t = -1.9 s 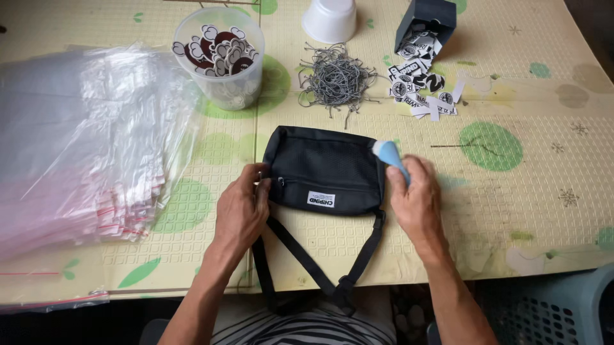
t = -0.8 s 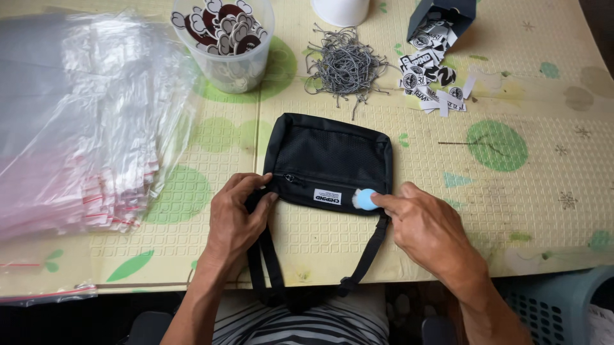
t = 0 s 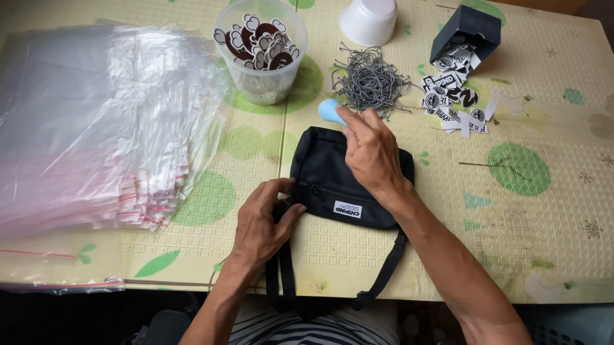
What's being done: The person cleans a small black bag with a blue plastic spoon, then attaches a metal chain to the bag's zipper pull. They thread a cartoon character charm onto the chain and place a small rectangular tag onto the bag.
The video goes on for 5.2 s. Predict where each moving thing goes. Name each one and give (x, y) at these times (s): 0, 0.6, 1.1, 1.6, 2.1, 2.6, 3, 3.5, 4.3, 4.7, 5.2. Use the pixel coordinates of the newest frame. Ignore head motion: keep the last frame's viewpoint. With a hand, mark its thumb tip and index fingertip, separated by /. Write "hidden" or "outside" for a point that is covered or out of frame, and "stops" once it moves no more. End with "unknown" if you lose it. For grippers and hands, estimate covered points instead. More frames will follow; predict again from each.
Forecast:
light blue spoon-shaped brush: (346, 122) (330, 160) (413, 155) (337, 200) (360, 187) (400, 168) (403, 214) (438, 185) (431, 218) (454, 167) (427, 165)
left hand: (304, 203)/(293, 184) (306, 202)/(300, 185) (307, 203)/(299, 186) (305, 204)/(301, 186) (317, 210)/(299, 187) (319, 209)/(298, 188) (320, 209)/(298, 187) (321, 209)/(299, 186) (342, 223)/(330, 188) (394, 243)/(387, 222) (400, 167)/(398, 154)
right hand: (347, 126)/(337, 107) (329, 164)/(315, 151) (412, 165)/(402, 152) (343, 199)/(325, 198) (369, 191)/(351, 188) (404, 177)/(387, 169) (407, 216)/(388, 208) (444, 192)/(429, 181) (431, 220)/(418, 209) (449, 172)/(453, 153) (414, 169)/(414, 175)

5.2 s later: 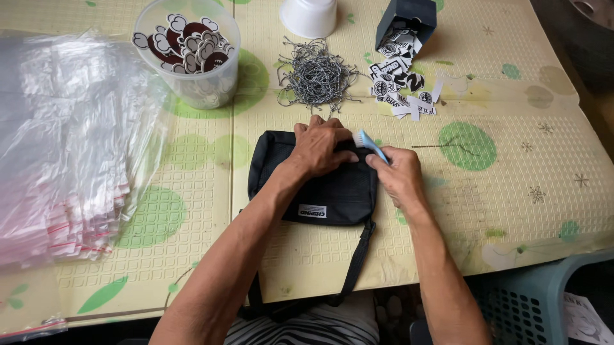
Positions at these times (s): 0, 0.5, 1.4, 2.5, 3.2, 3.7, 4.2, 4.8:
light blue spoon-shaped brush: (379, 153) (379, 157) (406, 141) (376, 167) (367, 181) (363, 183) (309, 167) (309, 167)
left hand: (353, 158)/(351, 145) (353, 144)/(344, 148) (355, 144)/(345, 147) (358, 147)/(348, 147) (281, 146)/(281, 132) (276, 130)/(271, 132) (275, 129)/(270, 129) (284, 132)/(280, 136)
right hand: (368, 159)/(369, 165) (377, 161)/(373, 150) (401, 147)/(398, 142) (380, 169)/(376, 180) (363, 186)/(356, 177) (362, 189)/(355, 182) (309, 171)/(300, 163) (306, 173)/(299, 164)

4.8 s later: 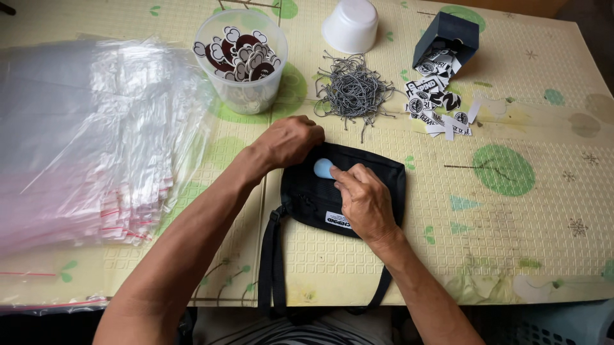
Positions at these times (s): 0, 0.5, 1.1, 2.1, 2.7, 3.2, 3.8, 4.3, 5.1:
light blue spoon-shaped brush: (340, 177) (332, 166) (358, 167) (322, 158) (324, 158) (312, 167) (324, 163) (387, 173) (395, 181)
left hand: (317, 142)/(313, 145) (318, 140)/(320, 140) (317, 139)/(321, 136) (292, 141)/(290, 133) (293, 141)/(288, 133) (292, 142)/(288, 136) (294, 145)/(290, 140) (295, 147)/(296, 139) (316, 155)/(319, 159)
right hand: (336, 183)/(330, 174) (329, 171)/(323, 161) (357, 172)/(353, 158) (321, 158)/(317, 148) (320, 158)/(316, 147) (309, 167)/(300, 163) (319, 166)/(309, 152) (382, 179)/(376, 170) (398, 188)/(387, 181)

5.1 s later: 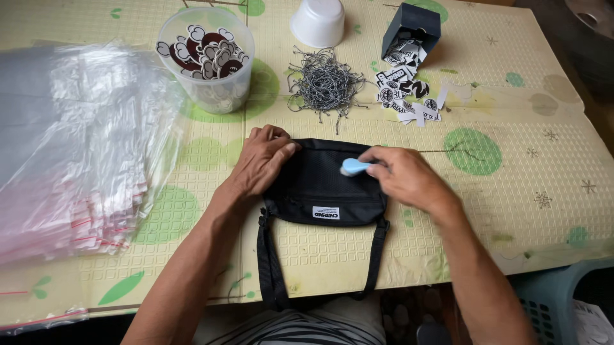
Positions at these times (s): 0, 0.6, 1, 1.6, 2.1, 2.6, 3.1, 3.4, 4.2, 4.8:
light blue spoon-shaped brush: (370, 168) (313, 195) (363, 224) (400, 166) (335, 148) (411, 229) (346, 230) (342, 232) (337, 244) (373, 236)
left hand: (292, 147)/(296, 151) (293, 140)/(294, 150) (297, 157)/(294, 152) (312, 181)/(296, 149) (310, 182)/(287, 136) (310, 177)/(289, 142) (316, 181)/(307, 162) (313, 183)/(306, 163) (320, 196)/(316, 196) (318, 191)/(315, 194)
right hand: (373, 174)/(363, 168) (316, 195)/(305, 194) (362, 224)/(351, 224) (397, 167)/(391, 157) (330, 153)/(321, 149) (413, 233)/(394, 221) (341, 233)/(334, 216) (348, 235)/(338, 217) (338, 257)/(329, 240) (376, 248)/(371, 230)

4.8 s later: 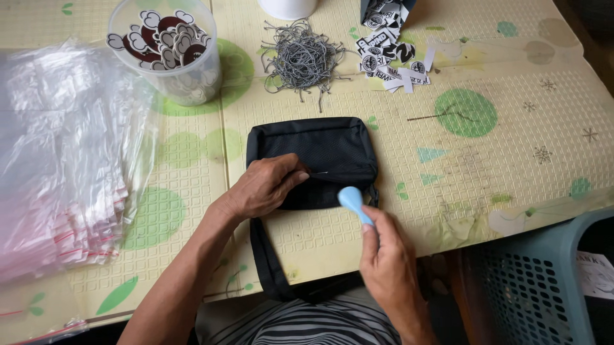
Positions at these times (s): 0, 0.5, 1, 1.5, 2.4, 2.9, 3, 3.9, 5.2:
small black shoulder bag: (312, 164) (313, 168) (310, 168) (310, 168) (300, 169) (304, 166) (303, 166) (299, 155) (300, 151)
light blue spoon-shaped brush: (364, 216) (288, 220) (366, 215) (288, 257) (418, 156) stops
left hand: (304, 175)/(303, 178) (303, 174)/(301, 180) (300, 176)/(297, 179) (296, 162)/(303, 177) (243, 159)/(269, 160) (273, 170)/(274, 178) (270, 169)/(272, 178) (238, 162)/(274, 166) (336, 193)/(328, 174)
right hand: (369, 226)/(363, 208) (287, 225)/(283, 213) (370, 226)/(360, 206) (293, 257)/(282, 250) (415, 163)/(421, 149) (384, 179)/(392, 168) (356, 195)/(365, 184) (255, 209)/(264, 208) (365, 205)/(375, 206)

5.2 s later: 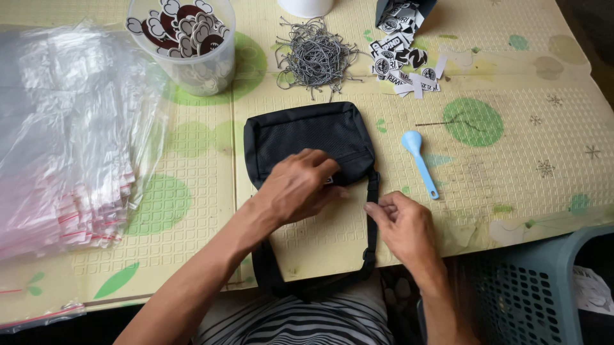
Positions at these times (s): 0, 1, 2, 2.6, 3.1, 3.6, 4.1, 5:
left hand: (342, 192)/(335, 173) (335, 169)/(331, 168) (347, 184)/(343, 168) (336, 181)/(338, 165) (339, 175)/(339, 166) (343, 183)/(336, 176) (347, 192)/(335, 170) (340, 183)/(336, 163)
right hand: (370, 206)/(379, 207) (355, 167)/(374, 161) (364, 171)/(367, 152) (359, 186)/(368, 173) (348, 182)/(366, 172) (367, 169)/(361, 149) (361, 160)/(364, 149) (329, 215)/(343, 197)

